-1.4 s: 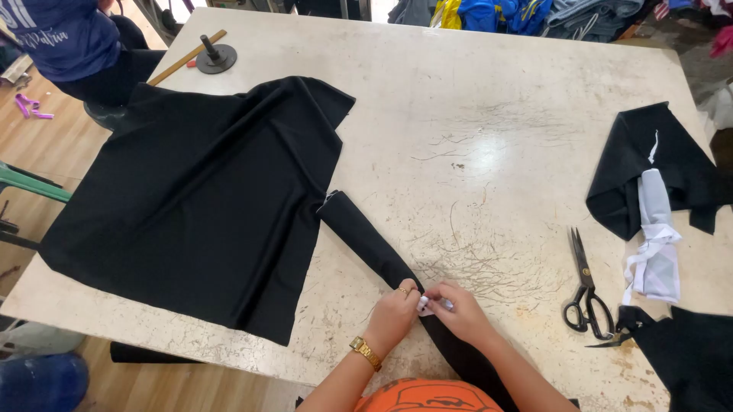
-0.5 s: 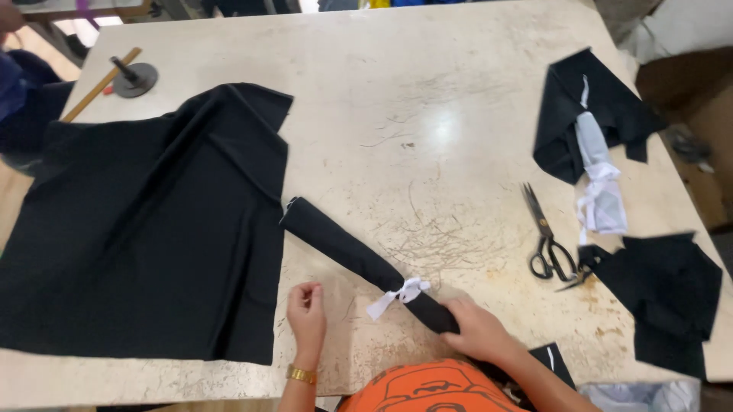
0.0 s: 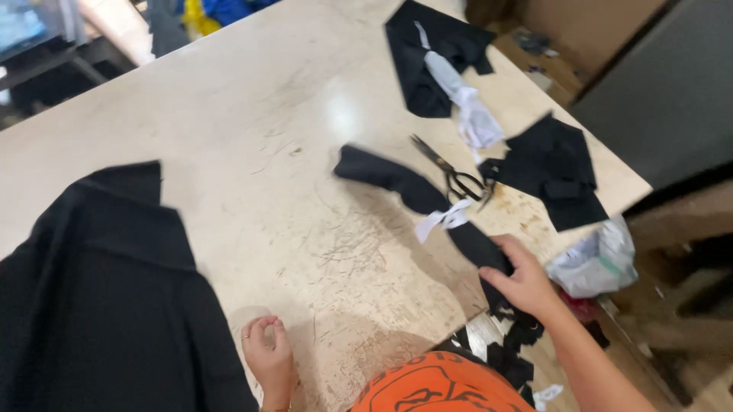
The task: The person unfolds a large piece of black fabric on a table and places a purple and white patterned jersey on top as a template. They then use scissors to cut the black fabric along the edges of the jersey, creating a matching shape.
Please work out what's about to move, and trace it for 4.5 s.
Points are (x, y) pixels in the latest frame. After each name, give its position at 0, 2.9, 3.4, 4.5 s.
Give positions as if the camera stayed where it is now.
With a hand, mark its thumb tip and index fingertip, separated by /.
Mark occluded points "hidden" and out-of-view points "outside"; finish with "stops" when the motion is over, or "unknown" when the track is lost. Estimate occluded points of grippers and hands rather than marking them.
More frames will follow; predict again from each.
large black fabric sheet: (97, 309) (97, 309) (93, 377) (99, 370)
left hand: (277, 323)/(277, 320) (241, 406)/(214, 407) (364, 327)/(357, 336) (330, 304)/(327, 301)
right hand: (484, 269)/(489, 244) (690, 263)/(720, 249) (410, 307)/(410, 267) (355, 263)/(352, 263)

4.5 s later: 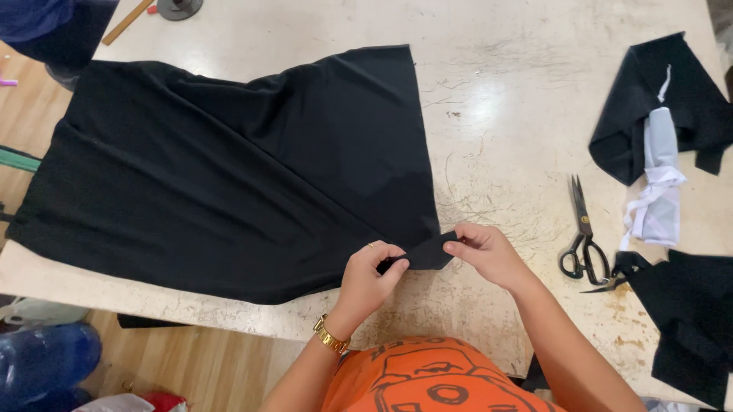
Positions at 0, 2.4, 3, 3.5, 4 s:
large black fabric sheet: (235, 177) (356, 197) (370, 110) (382, 34) (341, 97)
left hand: (406, 263)/(405, 258) (123, 84)/(127, 45) unknown
right hand: (445, 246)/(443, 245) (686, 174)/(697, 171) unknown

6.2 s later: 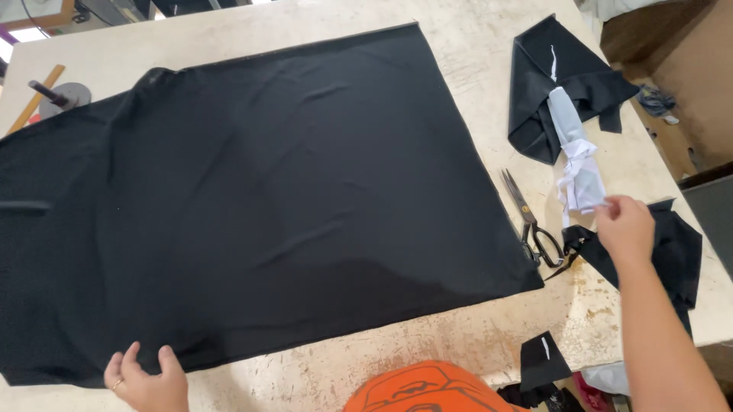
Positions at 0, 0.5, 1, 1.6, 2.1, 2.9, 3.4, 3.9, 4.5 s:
purple, white and black jersey panel with number 16: (576, 151) (599, 127) (347, 281) (345, 287) (341, 298) (357, 284) (245, 275) (226, 319) (366, 274)
white fabric tie strip: (575, 160) (599, 127) (382, 287) (387, 309) (401, 292) (362, 363) (361, 334) (636, 291) (565, 321)
left hand: (161, 349)/(135, 345) (191, 316)/(176, 308) (339, 286)/(358, 238) (325, 281)/(358, 272) (367, 301)/(356, 304) (369, 278)/(362, 275) (218, 260)/(221, 256) (194, 311)/(221, 290) (361, 286)/(372, 277)
right hand: (599, 208)/(606, 201) (615, 155)/(623, 165) (448, 307)/(433, 289) (414, 267)/(407, 265) (536, 190)/(527, 196) (377, 323)/(379, 323) (397, 374)/(407, 367) (668, 297)/(668, 278) (382, 315)/(381, 265)

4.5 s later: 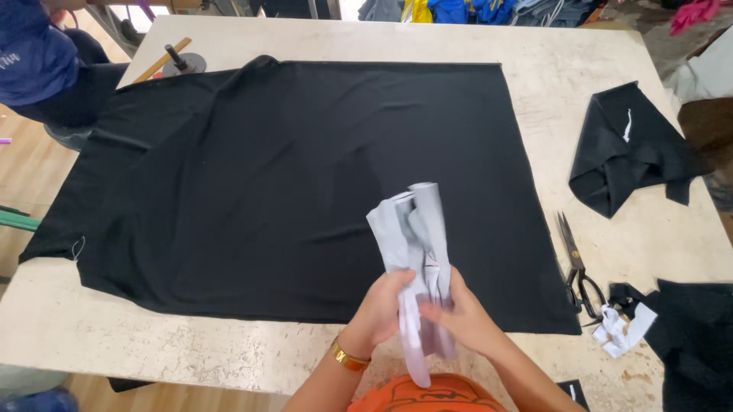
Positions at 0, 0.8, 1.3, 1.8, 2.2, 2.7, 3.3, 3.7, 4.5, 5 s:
purple, white and black jersey panel with number 16: (418, 263) (406, 267) (395, 251) (370, 266) (319, 273) (324, 238) (331, 240) (331, 252) (347, 281) (352, 274)
purple, white and grey jersey panel: hidden hidden hidden hidden hidden hidden hidden hidden (489, 293) (665, 282)
left hand: (410, 274)/(421, 269) (360, 259)/(360, 245) (402, 255)/(396, 252) (336, 268)/(331, 257) (279, 301)/(268, 305) (156, 244)/(148, 207) (192, 222)/(186, 199) (157, 234)/(158, 225) (389, 309)/(384, 262) (391, 281)/(383, 291)
right hand: (425, 304)/(430, 262) (468, 258)/(468, 253) (429, 291)/(416, 273) (414, 265)/(421, 253) (427, 259)/(431, 245) (516, 251)/(521, 239) (552, 270)/(546, 265) (628, 241)/(617, 247) (499, 307)/(503, 290) (711, 295)/(702, 274)

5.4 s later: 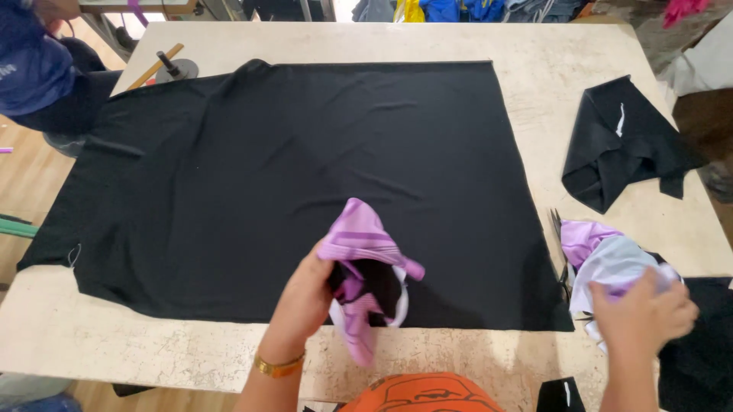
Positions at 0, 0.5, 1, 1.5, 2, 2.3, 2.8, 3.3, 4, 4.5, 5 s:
purple, white and black jersey panel with number 16: (364, 275) (367, 305) (426, 327) (438, 331) (425, 327) (433, 318) (434, 317) (438, 336) (391, 302) (282, 242) (280, 222)
left hand: (335, 264)/(353, 233) (335, 290)/(355, 273) (409, 289)/(423, 288) (433, 317)/(420, 266) (427, 319)/(427, 288) (372, 314)/(379, 292) (304, 280)/(304, 278) (422, 339)/(402, 339) (351, 330)/(375, 281) (215, 261)/(242, 201) (149, 230)/(193, 186)
right hand: (587, 284)/(648, 272) (558, 276)/(588, 280) (449, 325)/(444, 287) (466, 335)/(454, 309) (452, 329)/(451, 306) (493, 310)/(487, 295) (507, 289)/(524, 315) (480, 334)/(464, 308) (459, 262)/(437, 234) (430, 291)/(413, 274) (393, 214)/(390, 210)

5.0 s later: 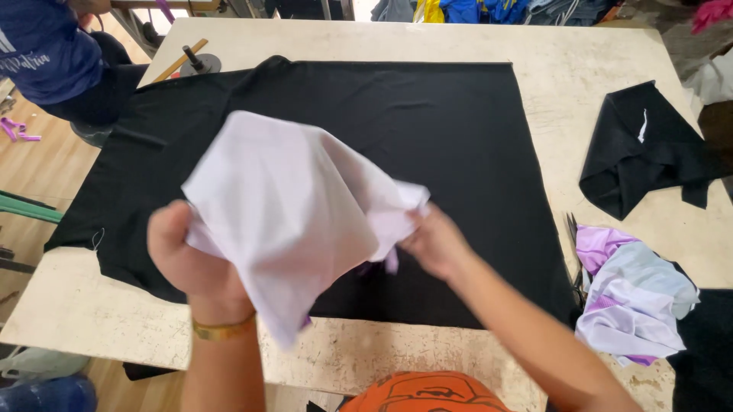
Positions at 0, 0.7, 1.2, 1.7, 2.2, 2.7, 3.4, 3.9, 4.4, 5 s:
purple, white and black jersey panel with number 16: (298, 212) (376, 126) (481, 127) (530, 152) (424, 193) (427, 198) (425, 157) (464, 76) (432, 171) (432, 180)
left hand: (178, 210)/(221, 169) (200, 78)/(217, 81) (288, 166)/(289, 170) (384, 243)/(389, 218) (370, 266)/(347, 250) (342, 258)/(343, 255) (321, 139)/(329, 142) (255, 70)/(256, 67) (324, 227)/(308, 226) (296, 249)/(292, 235)
right hand: (407, 210)/(405, 206) (604, 40)/(597, 51) (701, 81)/(703, 75) outside (441, 160)/(442, 143) (530, 273)/(544, 283) (555, 152)/(556, 153) (691, 107)/(696, 104) (550, 263)/(549, 267) (562, 283)/(572, 280)

